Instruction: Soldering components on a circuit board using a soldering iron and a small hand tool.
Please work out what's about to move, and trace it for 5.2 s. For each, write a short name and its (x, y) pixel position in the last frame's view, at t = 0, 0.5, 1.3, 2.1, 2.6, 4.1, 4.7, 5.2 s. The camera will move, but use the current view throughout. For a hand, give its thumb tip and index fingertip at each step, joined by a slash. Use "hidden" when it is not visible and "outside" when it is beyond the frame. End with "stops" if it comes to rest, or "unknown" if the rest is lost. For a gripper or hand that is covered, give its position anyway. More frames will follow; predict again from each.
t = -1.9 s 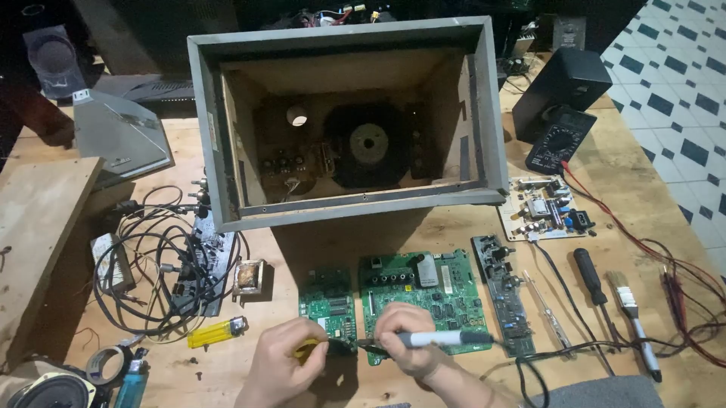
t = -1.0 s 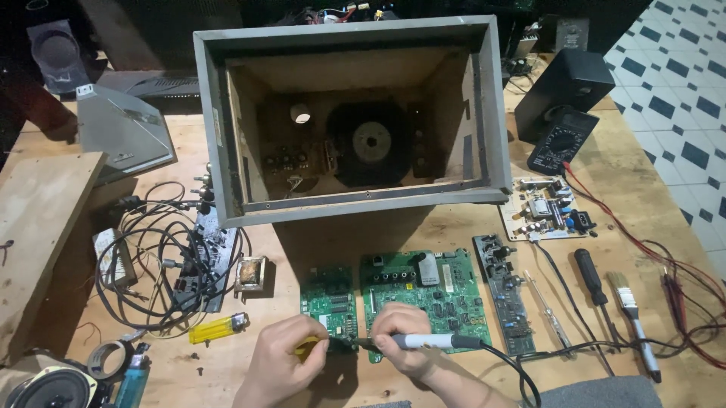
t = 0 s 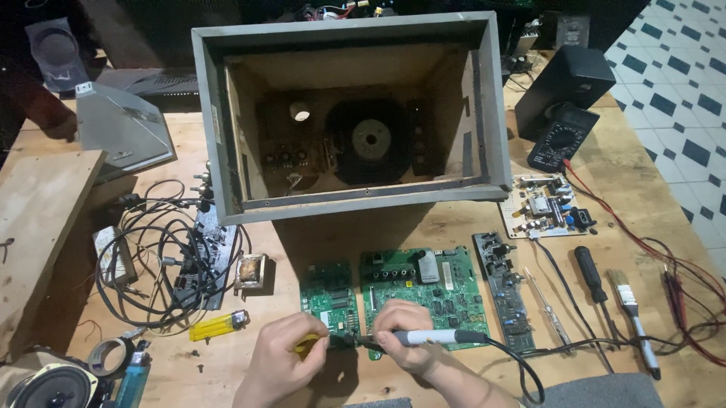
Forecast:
white and gray soldering iron: (424, 337) (426, 337) (418, 352) (413, 353) (414, 352) (414, 352) (405, 358) (413, 336)
yellow spool of solder wire: (306, 342) (289, 341) outside outside outside outside outside (256, 394)
left hand: (325, 338)/(325, 341) (309, 333)/(312, 335) (314, 394)/(312, 394) (310, 392)/(310, 394) (315, 389)/(314, 389) (310, 391)/(309, 396) (291, 396)/(288, 397) (283, 374)/(267, 367)
right hand: (376, 331)/(379, 341) (380, 332)/(379, 343) (366, 346)/(365, 354) (360, 347)/(359, 353) (363, 344)/(361, 351) (362, 347)/(359, 352) (352, 364)/(349, 353) (358, 333)/(360, 327)

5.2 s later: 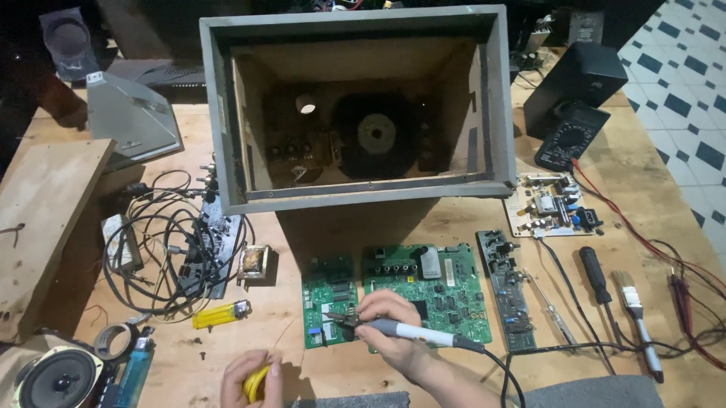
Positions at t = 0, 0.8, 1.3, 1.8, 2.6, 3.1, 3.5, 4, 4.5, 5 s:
white and gray soldering iron: (413, 332) (399, 327) (397, 332) stops
yellow spool of solder wire: (256, 383) (261, 369) (261, 367) (260, 370) (256, 372) (257, 371) (257, 372) (258, 369) (267, 365) (264, 367)
left hand: (283, 365)/(267, 357) (279, 351)/(277, 346) (281, 348)/(278, 345) (279, 350)/(277, 346) (275, 353)/(273, 351) (277, 353)/(273, 352) (276, 354)/(273, 351) (277, 353)/(272, 349) (287, 346)/(281, 342) (286, 349)/(283, 347)
right hand: (358, 327)/(360, 321) (342, 327)/(349, 318) (343, 331)/(348, 319) (344, 333)/(349, 321) (344, 335)/(346, 327) (344, 337)/(347, 327) (344, 339)/(346, 329) (348, 331)/(350, 323) stops

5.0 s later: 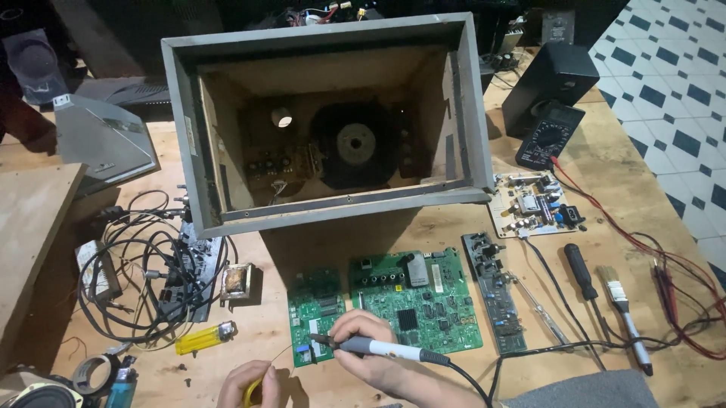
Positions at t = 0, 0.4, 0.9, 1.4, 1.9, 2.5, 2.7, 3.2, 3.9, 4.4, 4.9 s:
white and gray soldering iron: (386, 348) (389, 346) (382, 349) (380, 348) (383, 348) (383, 348) (381, 346) (380, 341) (378, 341) (430, 323) (438, 340)
yellow spool of solder wire: (252, 391) (250, 388) (250, 385) (263, 385) (270, 388) (256, 345) (255, 345) (267, 341) (272, 339) (275, 368) (273, 367)
left hand: (273, 371)/(270, 369) (272, 367)/(265, 361) (270, 366)/(262, 359) (283, 369)/(277, 360) (290, 369)/(281, 361) (268, 332)/(267, 326) (267, 334)/(266, 328) (280, 330)/(276, 323) (284, 329)/(281, 322) (292, 352)/(293, 347) (289, 352)/(293, 352)
right hand: (335, 349)/(336, 342) (334, 342)/(340, 335) (337, 346)/(334, 332) (336, 344)/(334, 334) (337, 342)/(335, 332) (340, 339)/(342, 321) (341, 338)/(337, 326) (342, 329)/(339, 319) (342, 330)/(338, 320) (404, 327)/(395, 315) (369, 348)/(382, 331)

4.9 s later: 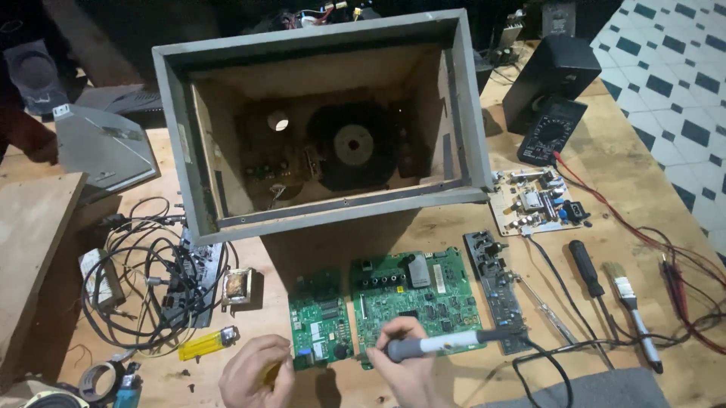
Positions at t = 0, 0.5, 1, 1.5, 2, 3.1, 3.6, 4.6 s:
white and gray soldering iron: (438, 342) (415, 308) (417, 324) (415, 332) (415, 330) (417, 330) (417, 329) (412, 337)
yellow spool of solder wire: (271, 373) (287, 361) (282, 363) (288, 362) (290, 362) (297, 360) (298, 359) (292, 358)
left hand: (288, 358)/(291, 357) (304, 351)/(310, 349) (300, 351)/(305, 352) (305, 351)/(310, 352) (307, 352)/(312, 353) (314, 351)/(319, 352) (317, 349)/(318, 348) (309, 348)/(313, 347)
right hand: (369, 352)/(381, 334) (361, 322)/(370, 317) (354, 327)/(367, 325) (353, 331)/(366, 329) (355, 332)/(367, 331) (359, 329)/(370, 331) (359, 328)/(370, 329) (353, 334)/(364, 333)

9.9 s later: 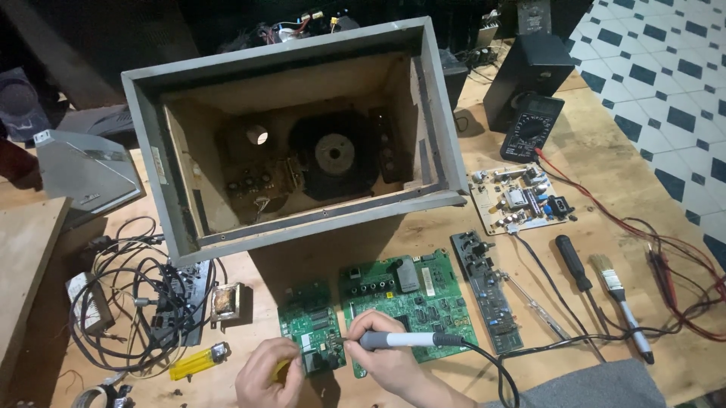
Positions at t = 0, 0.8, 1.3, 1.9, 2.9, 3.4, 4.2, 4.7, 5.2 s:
white and gray soldering iron: (404, 339) (425, 335) (443, 330) (444, 305) (423, 314) stops
yellow spool of solder wire: (280, 368) (280, 371) (290, 360) (307, 338) stops
left hand: (301, 357)/(302, 354) (298, 359)/(301, 356) (308, 346)/(316, 344) (321, 325)/(323, 322) (325, 324)/(326, 325) stops
right hand: (346, 342)/(354, 341) (359, 331)/(369, 332) (372, 324)/(382, 322) (384, 298)/(391, 302) (366, 312)/(377, 315) stops

